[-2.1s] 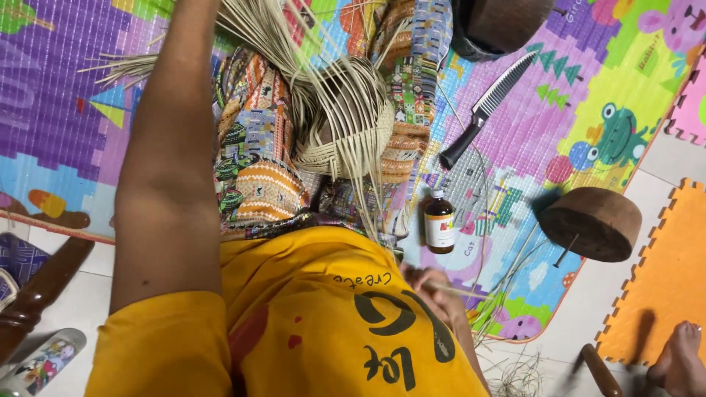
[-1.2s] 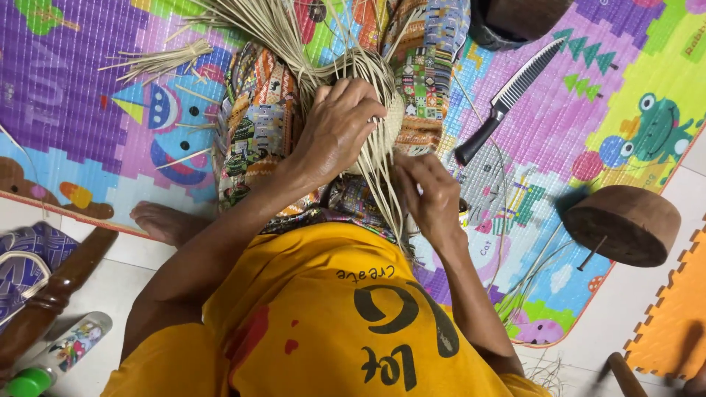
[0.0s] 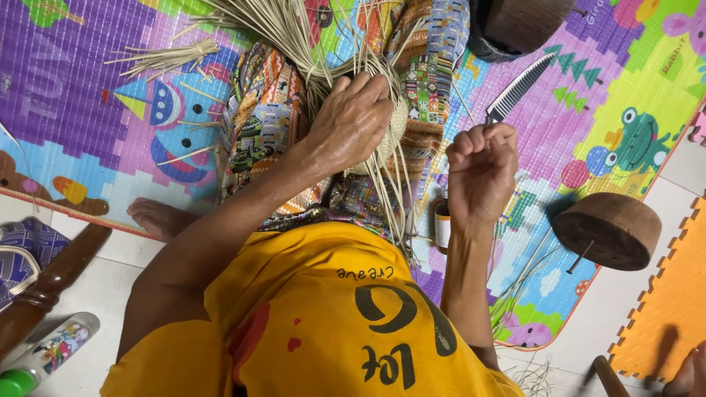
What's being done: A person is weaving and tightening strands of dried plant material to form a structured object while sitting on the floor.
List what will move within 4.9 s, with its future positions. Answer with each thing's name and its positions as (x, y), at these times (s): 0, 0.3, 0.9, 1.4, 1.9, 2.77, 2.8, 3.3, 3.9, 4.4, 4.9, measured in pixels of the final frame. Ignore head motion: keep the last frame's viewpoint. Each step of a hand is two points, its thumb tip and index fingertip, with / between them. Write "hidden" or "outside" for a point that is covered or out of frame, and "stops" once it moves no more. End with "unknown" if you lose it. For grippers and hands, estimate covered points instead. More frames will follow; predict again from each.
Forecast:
partly woven straw piece on a wooden mold: (362, 119) (361, 120) (360, 118) (358, 117) (360, 120) (354, 121) (354, 120) (355, 116) (350, 104) (357, 109) (350, 120)
left hand: (381, 110)/(378, 118) (372, 123)/(373, 131) (371, 121)/(370, 129) (386, 116)/(389, 98) (377, 182)/(388, 154) (380, 181)/(382, 166) (381, 180)/(382, 165) (383, 181)/(375, 167) (370, 156)/(369, 153) (370, 145)/(384, 131) (367, 158)/(375, 142)
right hand: (488, 140)/(494, 140) (497, 132)/(496, 126) (464, 149)/(460, 141) (468, 229)/(471, 223) (397, 129)/(393, 116) (395, 123)/(391, 126) (394, 126)/(390, 128) (391, 127)/(393, 118) (381, 118)/(381, 108) (404, 114)/(401, 116) (408, 92)/(409, 92)

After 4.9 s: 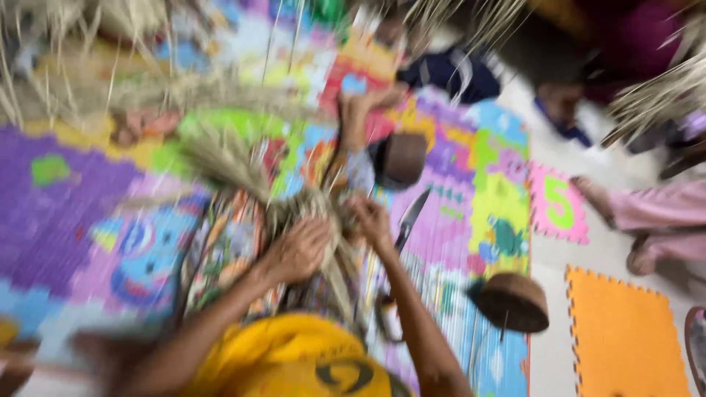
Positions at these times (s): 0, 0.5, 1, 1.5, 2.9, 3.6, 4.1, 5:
partly woven straw piece on a wooden mold: (311, 224) (316, 213) (308, 207) (315, 202) (318, 217) stops
left hand: (327, 246)/(331, 235) (332, 239)/(341, 230) (338, 218)/(339, 212) (345, 214)/(343, 214) (297, 227)/(296, 220) (300, 226)/(295, 224) (297, 225)/(294, 227) (295, 226)/(291, 228)
right hand: (350, 204)/(351, 206) (346, 219)/(343, 211) (341, 204)/(342, 208) (348, 200)/(352, 194) (348, 217)/(339, 212) (315, 222)/(323, 215) (329, 191)/(329, 181) (324, 161)/(316, 162)

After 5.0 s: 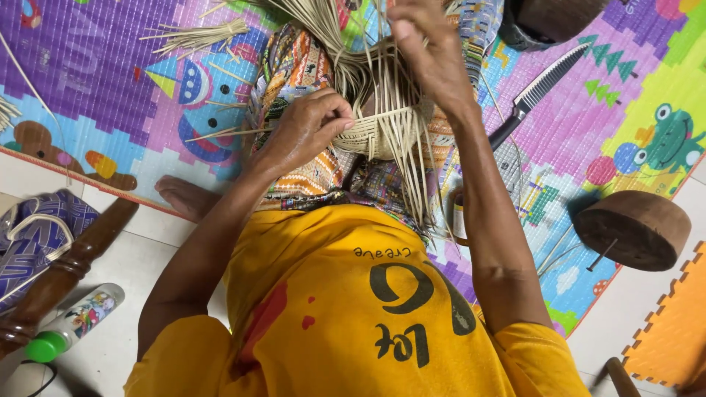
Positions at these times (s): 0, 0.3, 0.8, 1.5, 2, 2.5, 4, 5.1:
partly woven straw piece on a wooden mold: (377, 108) (373, 108) (384, 104) (381, 110) (383, 111) (387, 112) (387, 110) (385, 94)
left hand: (349, 124)/(343, 126) (342, 125)/(340, 127) (302, 48)/(297, 64) (236, 127)/(234, 120) (281, 67)/(285, 64) (398, 86)/(367, 81) (414, 57)/(406, 63) outside
right hand: (400, 27)/(388, 23) (389, 94)/(391, 103) (352, 112)/(362, 122) (335, 122)/(343, 131) (448, 88)/(459, 72) (412, 139)/(426, 115) (410, 120)/(407, 111) (408, 121)/(427, 84)

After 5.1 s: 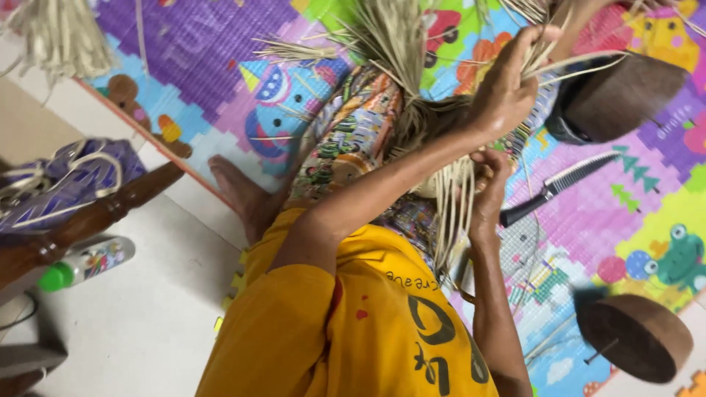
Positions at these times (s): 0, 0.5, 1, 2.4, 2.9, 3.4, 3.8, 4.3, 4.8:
left hand: (530, 79)/(551, 33) (464, 306)/(493, 286) (414, 159)/(417, 149) (422, 159)/(420, 151) (424, 159)/(428, 152) (426, 157)/(429, 150) (425, 161)/(435, 147) (432, 162)/(435, 150) (428, 165)/(441, 154)
right hand: (455, 173)/(483, 147) (435, 177)/(456, 143) (420, 166)/(424, 153) (430, 154)/(432, 150) (440, 166)/(439, 182) (433, 169)/(441, 179) (439, 156)/(442, 157) (447, 148)/(448, 150) (450, 162)/(452, 159)

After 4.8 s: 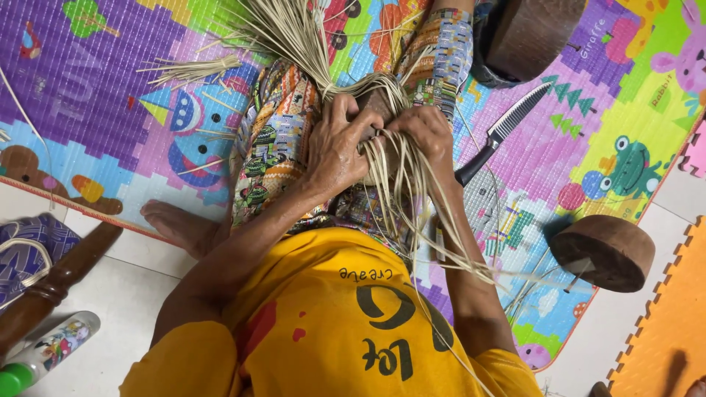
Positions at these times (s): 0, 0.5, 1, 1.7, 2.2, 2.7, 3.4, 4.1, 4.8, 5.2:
partly woven straw piece on a wooden mold: (370, 130) (370, 129) (371, 131) (368, 131) (373, 133) (384, 129) (374, 138) (367, 131) (367, 131) (375, 131)
left hand: (368, 143)/(375, 130) (349, 147)/(377, 124) (381, 138)/(383, 132) (386, 139)/(382, 132) (388, 138)/(390, 131) (407, 118)/(405, 126) (346, 10)/(332, 20) (343, 146)/(351, 134) (354, 140)/(356, 134) (358, 140)/(360, 135)
right hand: (385, 136)/(389, 131) (401, 145)/(396, 142) (391, 157)/(397, 154) (396, 149)/(397, 144) (406, 150)/(405, 150) (342, 222)/(351, 184) (454, 306)/(451, 300) (367, 142)/(371, 136) (372, 139)/(370, 149) (365, 179)/(371, 185)

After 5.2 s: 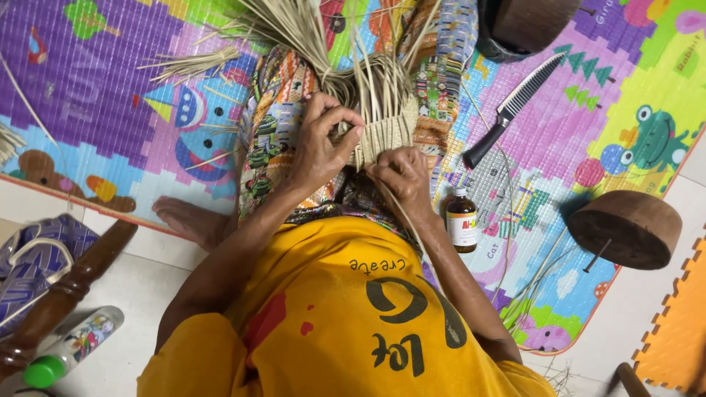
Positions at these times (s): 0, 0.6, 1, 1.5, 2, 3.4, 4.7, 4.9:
partly woven straw piece on a wooden mold: (375, 119) (372, 119) (368, 121) (366, 118) (380, 118) (363, 124) (359, 117) (365, 114)
left hand: (356, 129)/(358, 125) (388, 159)/(415, 147) (391, 176)/(404, 168) (392, 136)/(403, 134) (422, 116)/(418, 125) (322, 139)/(327, 145) outside (194, 109)/(212, 113)
right hand: (368, 169)/(374, 175) (420, 133)/(415, 121) (402, 123)/(398, 116) (403, 111)/(405, 116) outside (403, 127)/(397, 120) (336, 124)/(345, 134) (338, 121)/(346, 132)

